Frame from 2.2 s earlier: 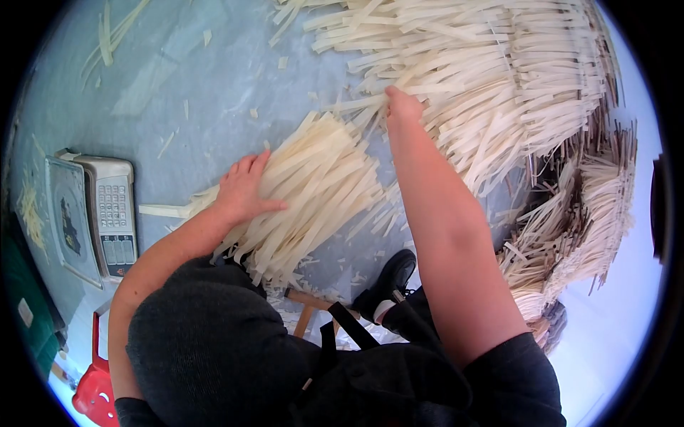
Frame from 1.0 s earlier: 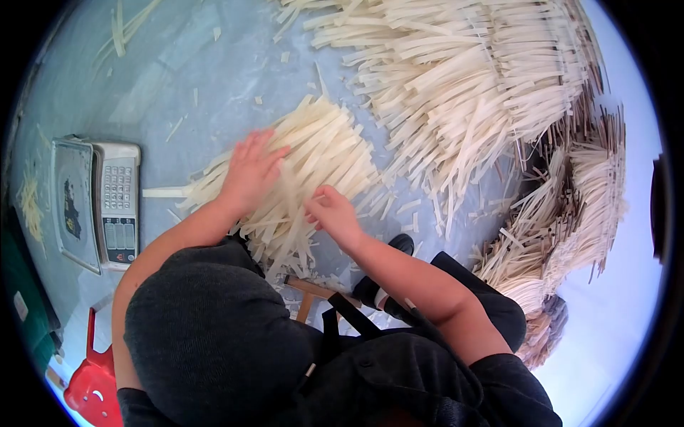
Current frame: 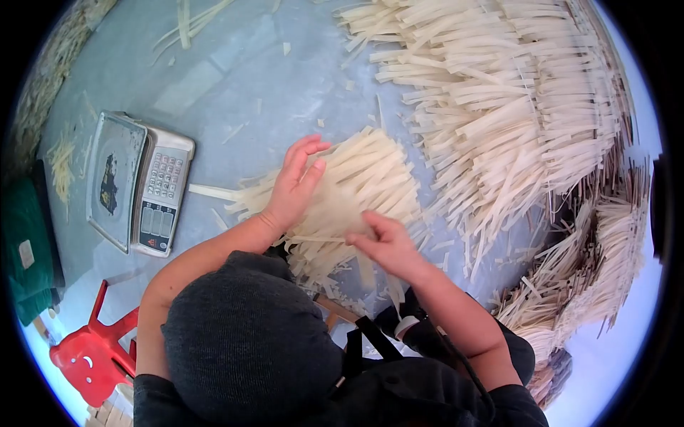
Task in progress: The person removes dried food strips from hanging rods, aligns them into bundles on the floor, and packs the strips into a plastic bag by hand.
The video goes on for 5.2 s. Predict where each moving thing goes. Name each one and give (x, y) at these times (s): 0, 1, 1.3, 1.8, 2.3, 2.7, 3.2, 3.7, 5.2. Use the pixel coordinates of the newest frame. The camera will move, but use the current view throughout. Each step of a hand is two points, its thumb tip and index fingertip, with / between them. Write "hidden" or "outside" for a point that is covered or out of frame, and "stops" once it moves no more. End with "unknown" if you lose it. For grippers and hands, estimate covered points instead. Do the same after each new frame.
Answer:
small bunch of long dried strips: (187, 25) (187, 25) (193, 23) (224, 54) (252, 77) (348, 97) (390, 367) (404, 225) hidden
left hand: (320, 164)/(326, 146) (223, 59)/(212, 42) (203, 40)/(192, 30) (241, 82)/(251, 62) (241, 87)/(244, 75) (307, 128)/(304, 101) (500, 322)/(495, 297) (400, 207)/(409, 177) (212, 182)/(211, 182)
right hand: (349, 236)/(353, 234) (313, 118)/(320, 88) (309, 122)/(317, 88) (311, 115)/(320, 87) (317, 107)/(323, 80) (479, 50)/(481, 29) (544, 395)/(597, 344) (541, 360)/(556, 337) (504, 340)/(511, 322)

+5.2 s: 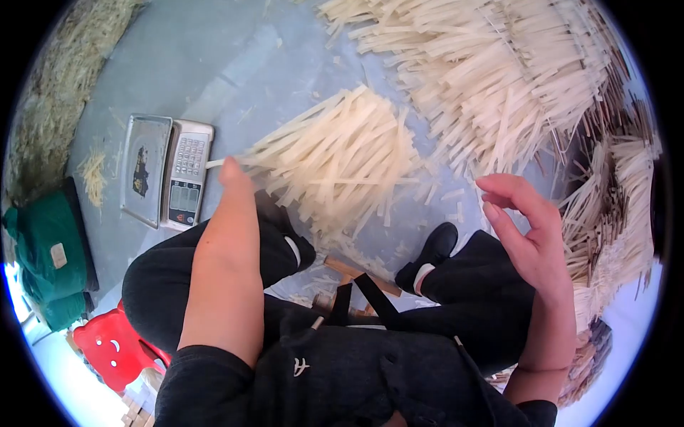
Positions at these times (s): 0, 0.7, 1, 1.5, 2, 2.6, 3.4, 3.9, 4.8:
large bundle of pale dried strips: (333, 160) (333, 160) (333, 160) (354, 161) (377, 179) (380, 177) (385, 191) (388, 216) (388, 216)
single pale dried strip: (224, 161) (379, 94) hidden hidden hidden hidden hidden hidden hidden
left hand: (230, 157)/(229, 158) (359, 114)/(361, 92) (315, 115)/(303, 98) (328, 124)/(306, 117) (366, 138)/(354, 158) (372, 161)/(349, 138) (387, 186)/(358, 156) (358, 159)/(347, 160) (486, 233)/(473, 204)
right hand: (492, 212)/(489, 185) (514, 248)/(514, 224) (464, 223)/(459, 215) (394, 165)/(395, 170) (406, 180)/(415, 188) (427, 147)/(431, 143) (381, 88)/(385, 85) (474, 178)/(468, 168) (475, 330)/(480, 337)

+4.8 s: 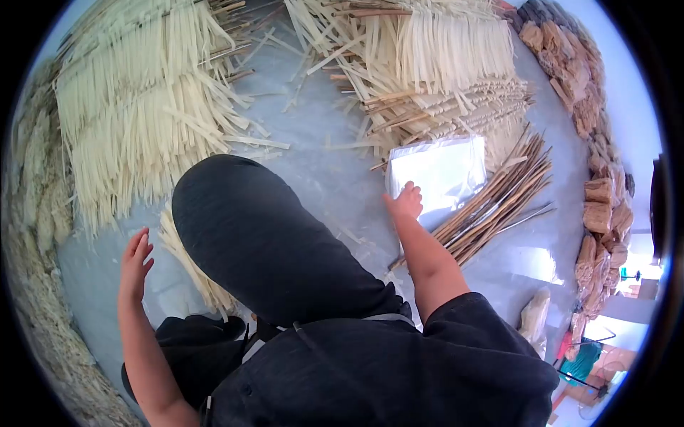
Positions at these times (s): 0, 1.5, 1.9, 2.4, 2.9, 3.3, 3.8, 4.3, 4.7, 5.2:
clear plastic bag: (436, 176) (262, 57) (84, 275) (79, 314) (105, 290) (108, 288) (120, 293) (113, 303) (112, 306) (122, 297)
left hand: (143, 236)/(145, 229) (106, 249)/(114, 233) (77, 299)/(85, 273) (76, 315)/(80, 298) (100, 290)/(107, 281) (109, 291)/(113, 283) (116, 294)/(116, 285) (95, 299)/(103, 288) (94, 302)/(94, 294) (116, 303)/(101, 282)
right hand: (389, 196)/(407, 189) (215, 55)/(224, 60) (108, 307)/(107, 300) (92, 295)/(92, 288) (109, 289)/(112, 283) (110, 293)/(115, 287) (115, 294)/(116, 284) (108, 300)/(113, 299) (95, 301)/(100, 299) (104, 288)/(108, 279)

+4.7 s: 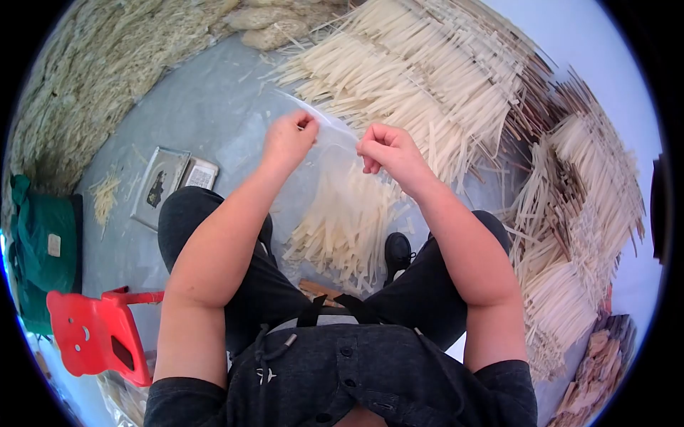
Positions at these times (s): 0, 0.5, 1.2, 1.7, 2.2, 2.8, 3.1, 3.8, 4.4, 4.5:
clear plastic bag: (338, 160) (351, 172) (332, 165) (334, 167) (355, 156) (350, 155) (357, 164) (349, 174) (339, 142) (332, 116)
left hand: (315, 127)/(316, 124) (339, 164)/(348, 139) (343, 161)/(337, 151) (319, 128)/(327, 119) (312, 140)/(306, 140) (298, 121)/(296, 125) (327, 136)/(325, 143) (320, 149)/(327, 151) (290, 95)/(297, 89) (270, 74)/(273, 58)
right hand: (361, 147)/(363, 152) (359, 150)/(365, 152) (371, 140)/(376, 139) (372, 144)/(382, 146) (415, 107)/(417, 108) (363, 195)/(368, 189) (327, 196)/(324, 188) (333, 195)/(336, 189) (354, 202)/(356, 196) (351, 163)/(348, 148)

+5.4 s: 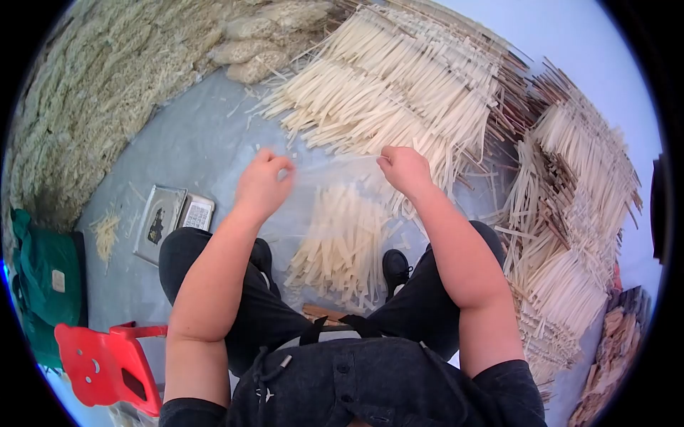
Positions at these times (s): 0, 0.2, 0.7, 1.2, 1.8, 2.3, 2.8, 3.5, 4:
clear plastic bag: (337, 197) (337, 160) (347, 193) (356, 203) (359, 227) (359, 181) (310, 194) (340, 216) (337, 211)
left hand: (289, 174)/(291, 167) (262, 141)/(271, 123) (284, 197)/(286, 194) (316, 179)/(315, 176) (326, 182)/(331, 164) (359, 232)/(379, 214) (318, 189)/(323, 179) (306, 190)/(309, 185) (290, 195)/(296, 182)
right hand: (381, 165)/(385, 159) (405, 126)/(404, 123) (417, 161)/(409, 155) (404, 155)/(399, 142) (347, 227)/(337, 206) (337, 185)/(346, 135) (354, 203)/(349, 173) (366, 170)/(370, 169) (378, 153)/(382, 153)

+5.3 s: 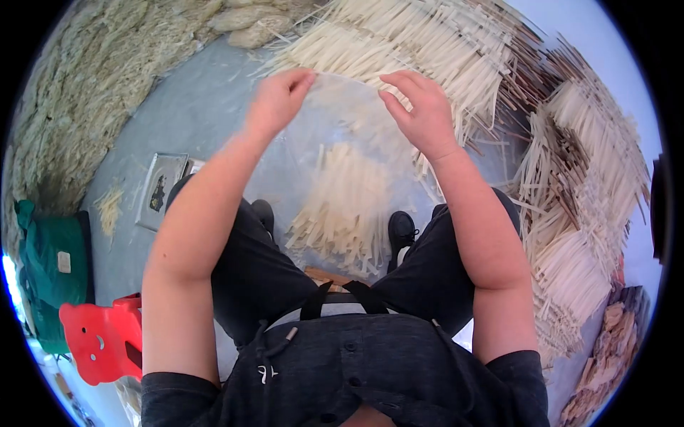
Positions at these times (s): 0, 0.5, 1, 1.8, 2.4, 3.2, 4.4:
clear plastic bag: (344, 144) (264, 94) (251, 118) (261, 123) (254, 132) stops
left hand: (311, 79)/(310, 75) (224, 46)/(220, 44) (238, 96)/(241, 85) (254, 137)/(255, 128) (245, 150)/(245, 139) (269, 147)/(267, 133) (263, 205)/(262, 207)
right hand: (388, 95)/(387, 84) (392, 97)/(387, 86) (401, 123)/(395, 114) (387, 137)/(380, 129) (298, 169)/(305, 141) (306, 176)/(304, 171) (307, 198)/(310, 194)

